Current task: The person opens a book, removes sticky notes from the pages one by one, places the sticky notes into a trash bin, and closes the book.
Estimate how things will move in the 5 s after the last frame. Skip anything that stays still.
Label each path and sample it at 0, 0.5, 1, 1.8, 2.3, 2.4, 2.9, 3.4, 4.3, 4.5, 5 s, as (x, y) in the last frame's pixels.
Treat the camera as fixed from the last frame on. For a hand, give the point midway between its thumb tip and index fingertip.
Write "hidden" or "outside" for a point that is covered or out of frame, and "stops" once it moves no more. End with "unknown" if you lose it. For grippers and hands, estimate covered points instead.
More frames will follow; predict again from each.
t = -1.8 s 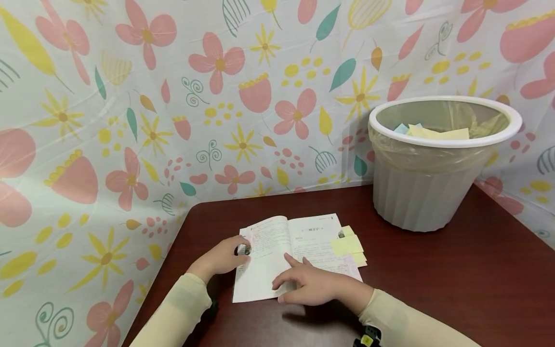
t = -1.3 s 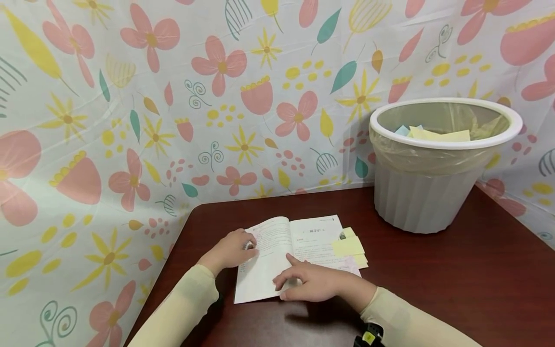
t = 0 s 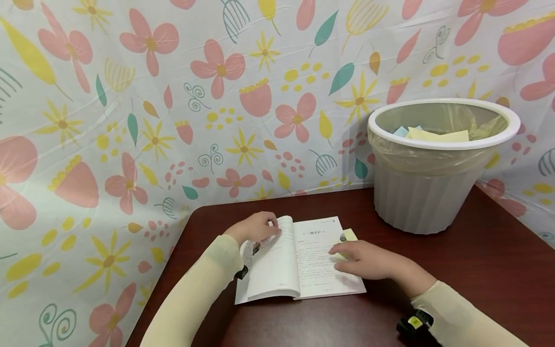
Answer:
left hand: (288, 231) (300, 222) (317, 216) (338, 220) (339, 230) (339, 231) stops
right hand: (340, 261) (351, 249) (357, 243) (361, 242) (363, 241) (363, 242) (361, 240) (359, 241) (361, 243) stops

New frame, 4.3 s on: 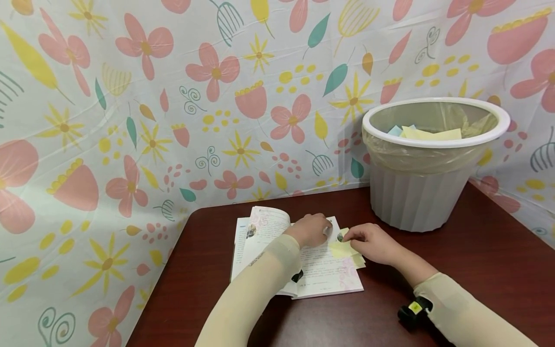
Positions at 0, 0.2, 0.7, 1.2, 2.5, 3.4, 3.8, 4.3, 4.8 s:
yellow sticky note: (343, 248) (343, 249) (343, 249) (343, 251) (341, 258) (340, 262) (338, 261) (343, 263) (342, 260)
right hand: (357, 242) (357, 243) (356, 244) (355, 246) (353, 252) (352, 256) (352, 255) (351, 252) (349, 248)

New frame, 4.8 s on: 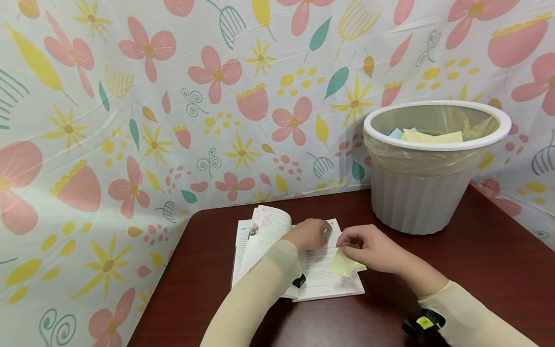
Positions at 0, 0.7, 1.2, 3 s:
yellow sticky note: (343, 262) (347, 241) (363, 184) (436, 78)
right hand: (350, 250) (358, 231) (375, 170) (450, 58)

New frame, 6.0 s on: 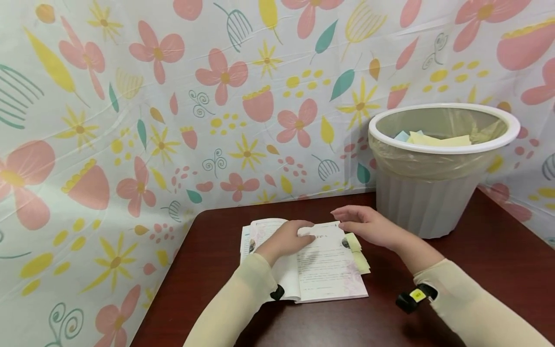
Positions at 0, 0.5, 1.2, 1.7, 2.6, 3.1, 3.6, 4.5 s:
left hand: (324, 230) (316, 241) (312, 255) (314, 255) (314, 255) (315, 254) (310, 252) (291, 257)
right hand: (345, 219) (345, 223) (353, 222) (354, 220) (358, 236) (365, 230) (363, 224) (315, 223)

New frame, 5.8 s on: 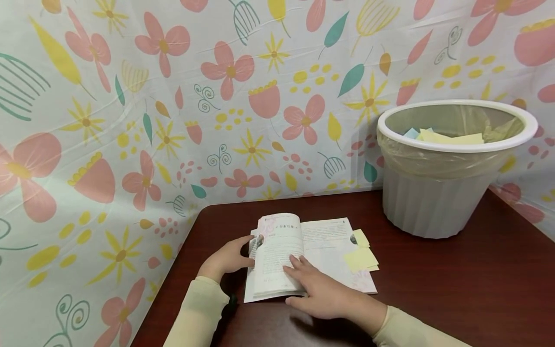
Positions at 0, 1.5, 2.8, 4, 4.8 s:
left hand: (264, 249) (288, 243) (302, 241) (317, 214) (346, 219)
right hand: (293, 282) (295, 291) (324, 268) (359, 248) (368, 248)

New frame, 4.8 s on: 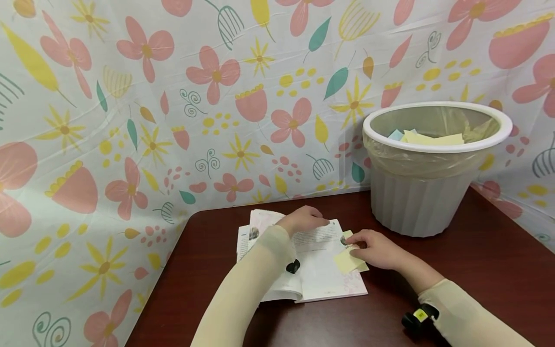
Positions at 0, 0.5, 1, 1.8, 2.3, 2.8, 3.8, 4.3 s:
left hand: (335, 220) (350, 235) (349, 240) (349, 241) unknown
right hand: (357, 248) (360, 250) (363, 251) (365, 251) (362, 252) (362, 252) (362, 257) (361, 261)

